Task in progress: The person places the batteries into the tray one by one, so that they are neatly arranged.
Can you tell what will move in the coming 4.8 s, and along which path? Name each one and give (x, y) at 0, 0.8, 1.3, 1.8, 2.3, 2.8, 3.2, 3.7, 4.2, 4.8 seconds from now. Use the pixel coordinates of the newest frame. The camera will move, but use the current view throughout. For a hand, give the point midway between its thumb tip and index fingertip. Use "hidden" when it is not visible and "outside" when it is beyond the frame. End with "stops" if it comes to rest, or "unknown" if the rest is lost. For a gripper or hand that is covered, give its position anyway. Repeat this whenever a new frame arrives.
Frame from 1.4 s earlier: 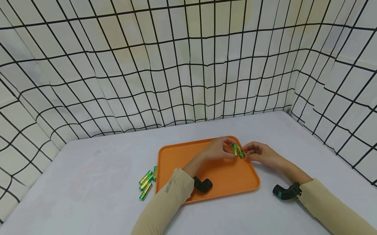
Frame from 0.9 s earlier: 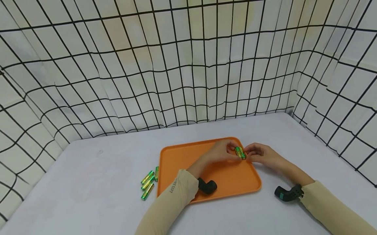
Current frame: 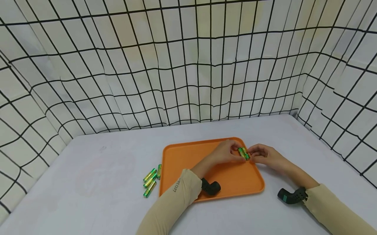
left hand: (236, 154) (236, 154) (236, 152) (237, 150) (234, 152) (230, 151) (228, 150) (223, 148) (216, 151) (202, 154)

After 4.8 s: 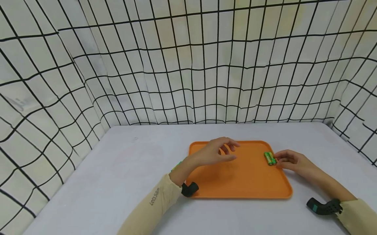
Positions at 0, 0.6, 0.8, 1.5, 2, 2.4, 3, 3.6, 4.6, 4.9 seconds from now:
left hand: (230, 152) (214, 152) (210, 152) (188, 153) (178, 154) (173, 160) (170, 167) (170, 169) (168, 167) (168, 165)

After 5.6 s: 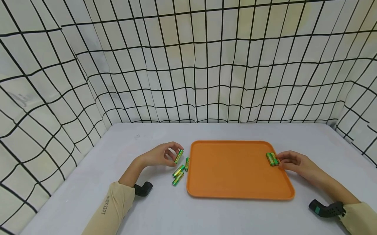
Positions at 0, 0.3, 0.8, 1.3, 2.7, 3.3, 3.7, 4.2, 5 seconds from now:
green and gold battery: (179, 156) (181, 155) (185, 154) (193, 151) (216, 147) (231, 146) (240, 146) (253, 149) (264, 151)
left hand: (173, 158) (174, 156) (179, 155) (187, 152) (209, 147) (225, 146) (234, 147) (246, 149) (257, 151)

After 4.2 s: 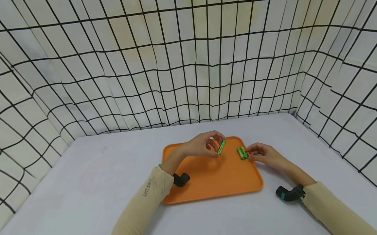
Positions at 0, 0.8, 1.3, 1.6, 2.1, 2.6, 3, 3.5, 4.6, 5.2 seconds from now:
green and gold battery: (221, 147) (232, 147) (236, 148) (235, 149) (237, 150) (237, 152) (237, 152) stops
left hand: (215, 148) (226, 148) (229, 149) (229, 150) (231, 152) (231, 152) (231, 153) (231, 154) stops

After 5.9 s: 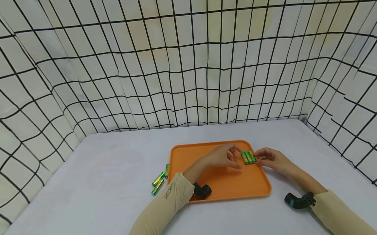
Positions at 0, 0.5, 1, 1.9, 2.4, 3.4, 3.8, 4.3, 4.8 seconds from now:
left hand: (234, 159) (231, 158) (226, 157) (211, 155) (196, 157) (174, 165) (166, 166) (154, 171) (150, 175)

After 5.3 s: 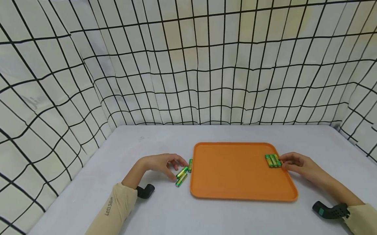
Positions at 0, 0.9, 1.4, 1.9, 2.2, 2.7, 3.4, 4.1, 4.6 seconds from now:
green and gold battery: (182, 172) (181, 170) (180, 168) (181, 166) (182, 164) (185, 160) (194, 156) (204, 155) (214, 154)
left hand: (175, 172) (174, 171) (173, 169) (174, 167) (175, 165) (178, 162) (188, 158) (197, 156) (206, 155)

